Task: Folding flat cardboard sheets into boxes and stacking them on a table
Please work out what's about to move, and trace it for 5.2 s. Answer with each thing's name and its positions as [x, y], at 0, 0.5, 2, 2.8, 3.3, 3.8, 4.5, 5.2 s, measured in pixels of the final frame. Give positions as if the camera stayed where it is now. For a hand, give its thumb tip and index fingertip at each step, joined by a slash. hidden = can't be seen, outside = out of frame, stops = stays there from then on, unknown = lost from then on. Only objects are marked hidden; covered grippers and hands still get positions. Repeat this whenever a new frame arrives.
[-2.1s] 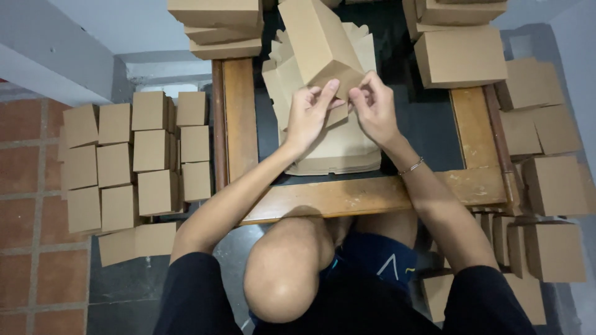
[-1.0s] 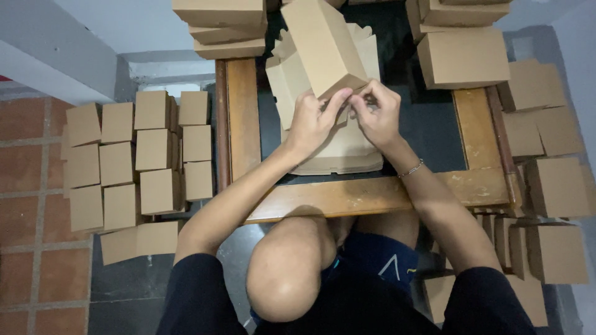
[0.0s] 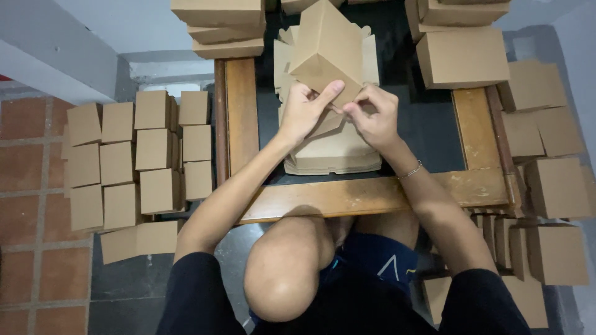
partly folded brown cardboard box: [326, 63] [326, 66] [313, 66] [304, 87] [309, 84] [289, 77] [303, 73] [308, 69]
left hand: [339, 84]/[342, 81] [352, 100]/[350, 94] [337, 80]/[344, 69] [344, 100]/[344, 88] [338, 93]/[332, 76] [313, 96]/[322, 84] [334, 96]/[339, 91] [332, 94]/[329, 83]
right hand: [341, 104]/[355, 108] [360, 88]/[359, 111] [353, 94]/[358, 57] [338, 123]/[343, 73] [344, 119]/[342, 68] [349, 84]/[344, 86] [347, 80]/[353, 82] [352, 72]/[361, 77]

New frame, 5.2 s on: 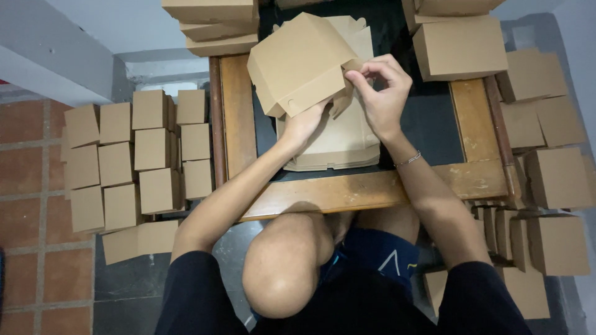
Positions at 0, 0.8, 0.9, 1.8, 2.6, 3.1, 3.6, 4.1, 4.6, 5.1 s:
partly folded brown cardboard box: [303, 67] [310, 69] [307, 70] [292, 73] [302, 67] [320, 65] [326, 60] [321, 64] [318, 67] [331, 55]
left hand: [328, 91]/[325, 80] [341, 91]/[331, 74] [342, 92]/[332, 75] [340, 83]/[340, 86] [336, 77]/[337, 79] [334, 84]/[327, 65] [343, 89]/[333, 72] [347, 100]/[336, 78] [351, 104]/[344, 88] [347, 102]/[346, 101]
right hand: [348, 69]/[357, 74] [354, 68]/[356, 58] [349, 72]/[351, 64] [335, 88]/[341, 72] [333, 94]/[344, 74] [326, 122]/[374, 30] [327, 101]/[386, 31] [329, 106]/[382, 35] [327, 107]/[379, 35] [373, 86]/[400, 27]

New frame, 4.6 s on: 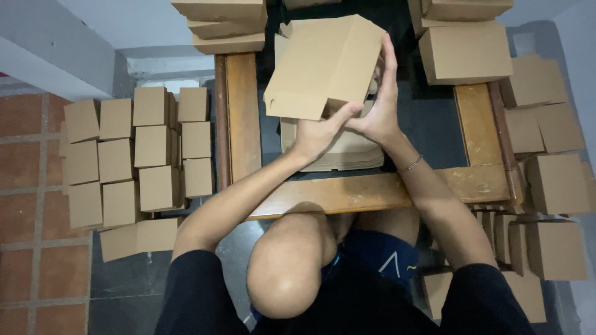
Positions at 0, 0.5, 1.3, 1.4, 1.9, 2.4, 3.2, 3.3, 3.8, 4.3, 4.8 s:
partly folded brown cardboard box: [326, 67] [339, 55] [316, 65] [324, 72] [336, 83] [320, 82] [330, 76] [326, 64] [318, 76] [306, 88] [314, 65]
left hand: [357, 105]/[351, 89] [354, 103]/[352, 102] [325, 106]/[328, 103] [341, 106]/[351, 102] [356, 104]/[350, 96] [361, 112]/[334, 95] [344, 52]/[343, 46] [348, 44]/[349, 36] [347, 64]/[345, 73] [346, 94]/[341, 103] [345, 63]/[346, 62]
right hand: [333, 107]/[388, 37] [381, 88]/[409, 30] [358, 76]/[365, 54] [367, 72]/[367, 57] [389, 65]/[386, 60] [368, 75]/[368, 69] [364, 54]/[366, 52] [363, 39]/[362, 36] [357, 62]/[360, 61] [365, 88]/[367, 91] [354, 63]/[363, 59]

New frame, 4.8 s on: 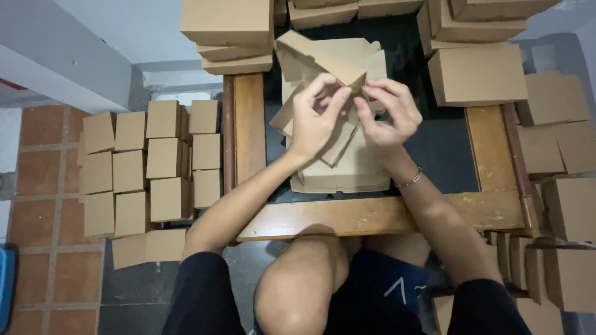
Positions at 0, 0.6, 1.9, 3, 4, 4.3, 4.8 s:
partly folded brown cardboard box: [317, 93] [311, 97] [314, 94] [326, 99] [319, 95] [308, 95] [272, 89]
left hand: [349, 91]/[349, 90] [349, 93]/[348, 90] [360, 104]/[358, 81] [390, 141]/[370, 82] [379, 126]/[364, 78] [349, 96]/[344, 91] [334, 91]/[332, 96]
right hand: [356, 93]/[366, 89] [360, 89]/[361, 84] [368, 77]/[370, 72] [376, 75]/[373, 73] [366, 84]/[362, 80] [348, 97]/[343, 97] [338, 124]/[330, 120]

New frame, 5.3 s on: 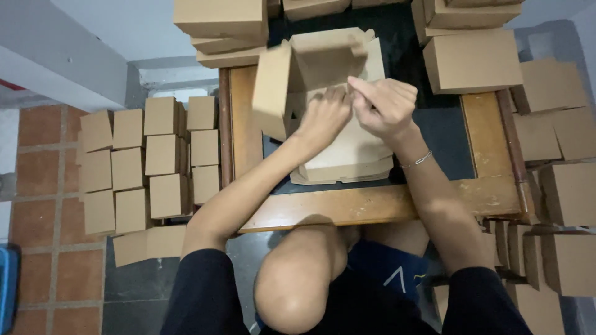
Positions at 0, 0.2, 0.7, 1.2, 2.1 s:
left hand: [343, 101]/[345, 96] [344, 116]/[344, 105] [345, 128]/[345, 104] [345, 122]/[345, 101] [344, 120]/[346, 99]
right hand: [359, 86]/[346, 81] [356, 79]/[349, 80] [350, 102]/[351, 103] [350, 96]/[345, 93] [349, 94]/[341, 90]

